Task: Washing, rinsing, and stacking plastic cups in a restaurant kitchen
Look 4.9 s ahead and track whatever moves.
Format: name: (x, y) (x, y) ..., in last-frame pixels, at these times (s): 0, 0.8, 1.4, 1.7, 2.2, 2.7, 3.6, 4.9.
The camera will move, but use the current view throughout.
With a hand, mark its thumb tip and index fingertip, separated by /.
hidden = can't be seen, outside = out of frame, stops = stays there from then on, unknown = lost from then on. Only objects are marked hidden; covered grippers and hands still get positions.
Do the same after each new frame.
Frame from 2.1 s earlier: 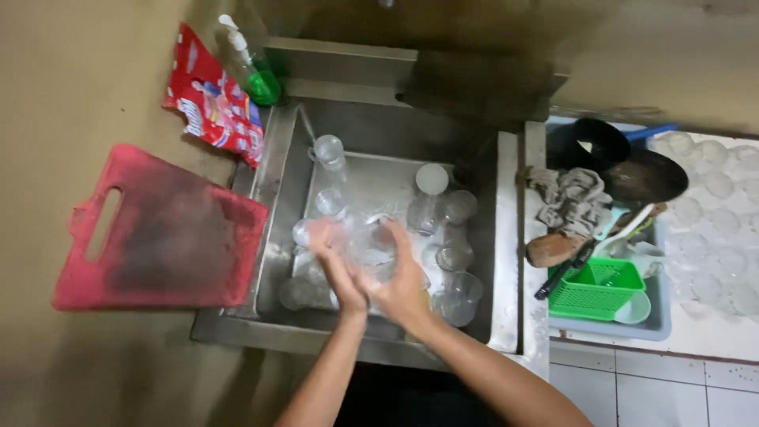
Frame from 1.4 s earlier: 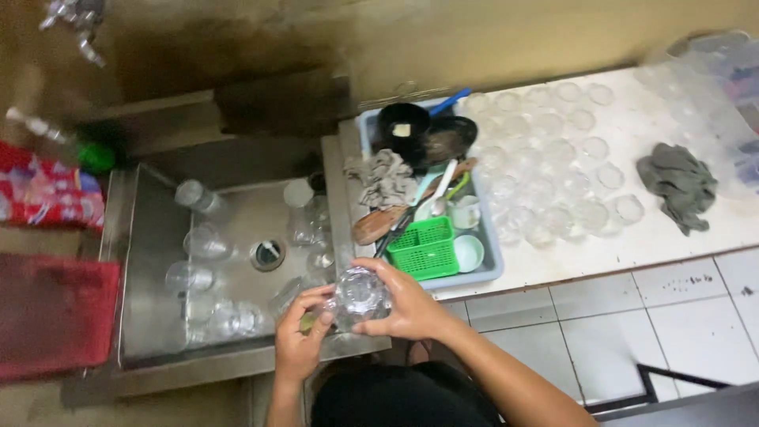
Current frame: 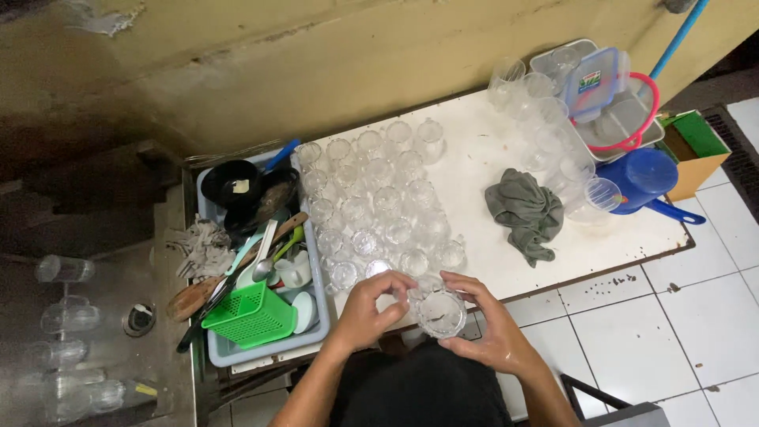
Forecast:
clear plastic mug: (440, 312) (471, 160) (444, 158) (454, 158) (441, 164) (441, 164) hidden hidden
left hand: (405, 303)/(405, 303) (441, 145)/(439, 124) (430, 149)/(438, 126) (439, 134)/(440, 109) (482, 149)/(452, 138) (385, 304)/(386, 239) (174, 415)/(164, 356) outside
right hand: (442, 341)/(443, 284) (460, 170)/(482, 148) (433, 157)/(460, 150) (446, 154)/(467, 153) (494, 128)/(461, 141) (403, 302)/(377, 240) (259, 357)/(228, 311) outside

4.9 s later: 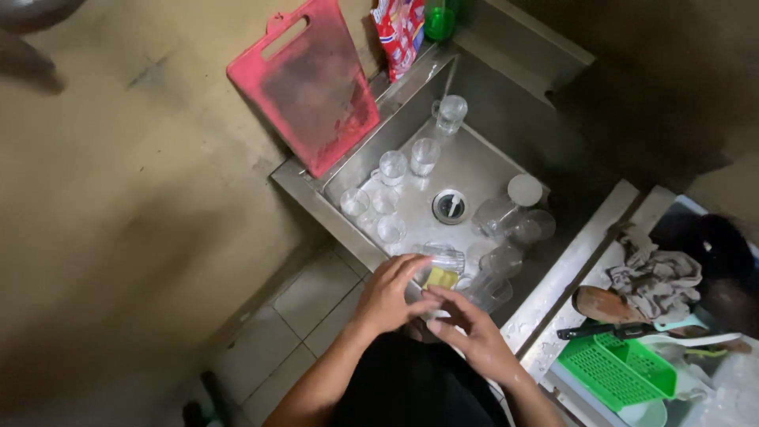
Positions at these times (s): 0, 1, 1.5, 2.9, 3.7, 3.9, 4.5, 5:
clear plastic mug: (451, 115) (448, 107) (471, 121) (419, 222) (395, 204) (390, 200) (440, 182) (439, 176)
yellow sponge: (442, 279) (442, 279) (442, 279) hidden hidden (427, 264) (447, 187) (449, 175)
left hand: (437, 300)/(431, 256) (386, 221)/(380, 217) (387, 219)/(378, 216) (438, 245)/(417, 204) (410, 216)/(386, 195) (401, 207)/(379, 192) (439, 177)/(430, 170) (441, 167)/(440, 159)
right hand: (431, 322)/(425, 286) (432, 114)/(464, 96) (458, 129)/(477, 102) (447, 197)/(425, 217) (431, 270)/(434, 275) (435, 258)/(436, 255) (433, 198)/(444, 180) (450, 183)/(448, 158)

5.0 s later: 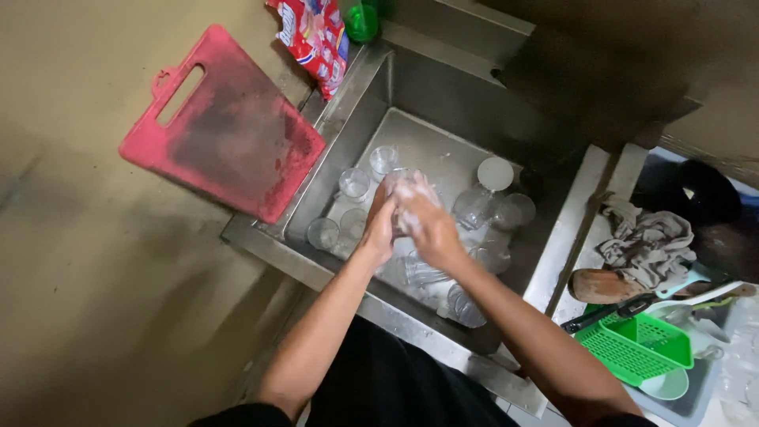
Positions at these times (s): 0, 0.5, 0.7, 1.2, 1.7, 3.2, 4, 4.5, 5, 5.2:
clear plastic mug: (403, 196) (410, 185) (407, 188) (401, 182) (410, 189) (410, 193) (433, 189) (437, 214) (452, 210) (440, 204)
yellow sponge: (409, 208) (412, 203) (418, 192) (421, 191) (439, 195) (431, 205) (418, 216) (448, 187) (463, 176) (445, 202)
left hand: (401, 191)/(399, 180) (405, 184)/(412, 179) (407, 184)/(419, 178) (395, 179)/(410, 175) (408, 185)/(395, 164) (400, 191)/(414, 191) (410, 186)/(426, 193) (419, 195)/(433, 202) (433, 178)/(430, 183) (435, 182)/(427, 187)
right hand: (413, 210)/(405, 184) (412, 207)/(413, 178) (422, 193)/(431, 161) (417, 198)/(437, 166) (442, 185)/(453, 182) (431, 222)/(437, 188) (421, 232)/(408, 208) (444, 203)/(438, 180) (455, 194)/(453, 164) (444, 207)/(436, 178)

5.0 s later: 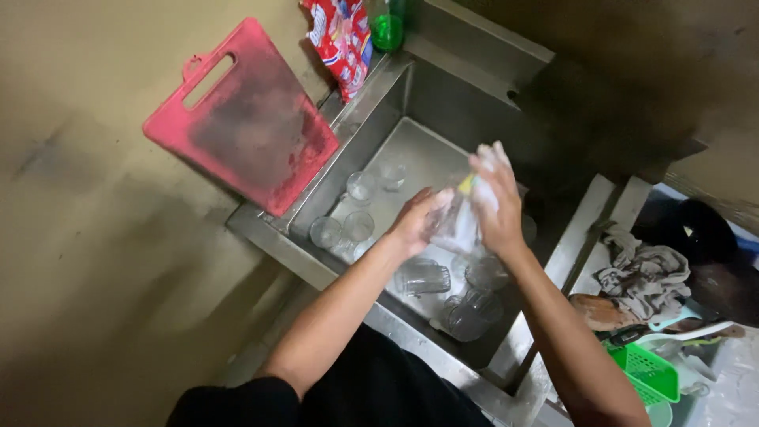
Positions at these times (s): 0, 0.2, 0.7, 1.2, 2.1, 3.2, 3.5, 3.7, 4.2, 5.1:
clear plastic mug: (458, 221) (447, 214) (434, 206) (441, 198) (444, 198) (448, 210) (443, 206) (441, 211) (445, 208) (436, 193)
yellow sponge: (474, 189) (455, 211) (443, 211) (467, 196) (442, 202) (462, 179) (462, 184) (464, 190) (453, 196) (436, 218)
left hand: (443, 188)/(439, 193) (444, 192)/(436, 196) (429, 186)/(435, 192) (426, 184)/(441, 173) (437, 196)/(446, 195) (443, 205)/(444, 185) (430, 199)/(442, 171) (420, 194)/(444, 201) (429, 191)/(448, 193) (412, 194)/(436, 195)
right hand: (464, 205)/(465, 176) (453, 216)/(448, 188) (446, 218)/(437, 189) (461, 208)/(466, 177) (448, 198)/(441, 179) (451, 190)/(451, 168) (452, 192)/(459, 159) (447, 202)/(474, 183) (449, 209)/(450, 195) (429, 242)/(438, 229)

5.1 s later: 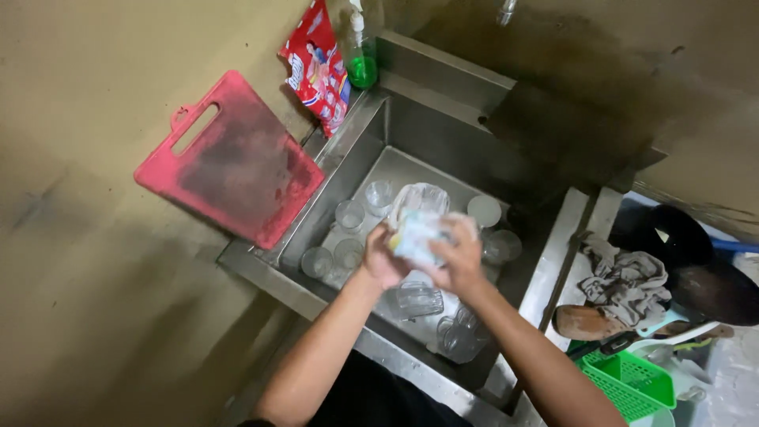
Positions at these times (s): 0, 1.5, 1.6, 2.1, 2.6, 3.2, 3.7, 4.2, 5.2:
clear plastic mug: (417, 216) (409, 205) (409, 205) (408, 201) (405, 197) (418, 207) (419, 203) (422, 210) (422, 216)
yellow sponge: (416, 240) (435, 212) (436, 216) (434, 213) (432, 205) (436, 193) (440, 187) (446, 191) (446, 190)
left hand: (395, 218)/(418, 218) (417, 226)/(392, 183) (415, 224)/(393, 180) (420, 215)/(388, 184) (415, 213)/(383, 180) (417, 205)/(400, 183) (419, 209)/(402, 179) (417, 199)/(403, 183) (410, 202)/(418, 190)
right hand: (411, 263)/(420, 249) (440, 192)/(434, 200) (440, 195)/(427, 201) (429, 217)/(439, 215) (431, 204)/(439, 201) (443, 231)/(446, 204) (419, 206)/(439, 180) (440, 201)/(446, 175) (437, 198)/(446, 177)

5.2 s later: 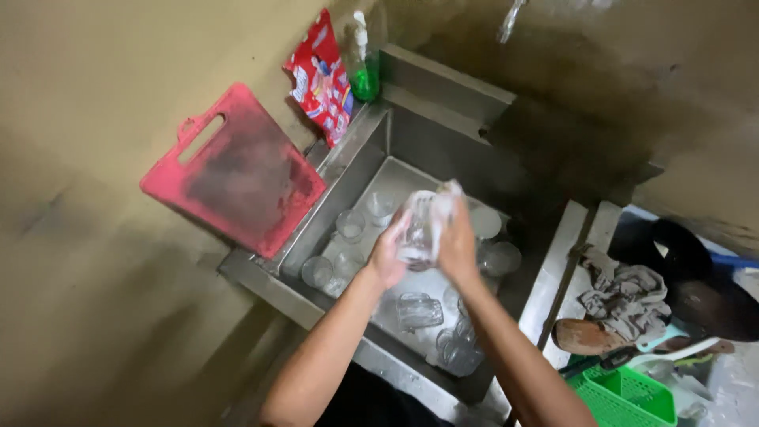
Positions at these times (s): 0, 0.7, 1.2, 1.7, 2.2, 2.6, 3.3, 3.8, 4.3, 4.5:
clear plastic mug: (421, 227) (417, 223) (433, 211) (420, 222) (405, 201) (410, 198) (412, 210) (411, 206) (410, 213) (402, 223)
yellow sponge: (445, 202) (431, 209) (452, 215) (452, 204) (412, 241) (418, 232) (419, 233) (422, 227) (418, 232) (400, 229)
left hand: (409, 213)/(417, 201) (421, 215)/(404, 194) (423, 232)/(419, 204) (416, 207)/(403, 188) (406, 200)/(395, 199) (398, 198)/(399, 191) (409, 208)/(405, 206) (414, 208)/(401, 201) (418, 213)/(395, 199) (388, 201)/(384, 198)
right hand: (435, 210)/(445, 188) (417, 233)/(419, 211) (426, 210)/(449, 194) (431, 213)/(448, 183) (393, 257)/(410, 216) (422, 238)/(435, 232) (394, 258)/(397, 240) (406, 263)/(407, 245) (404, 275)/(410, 258) (394, 272)/(399, 264)

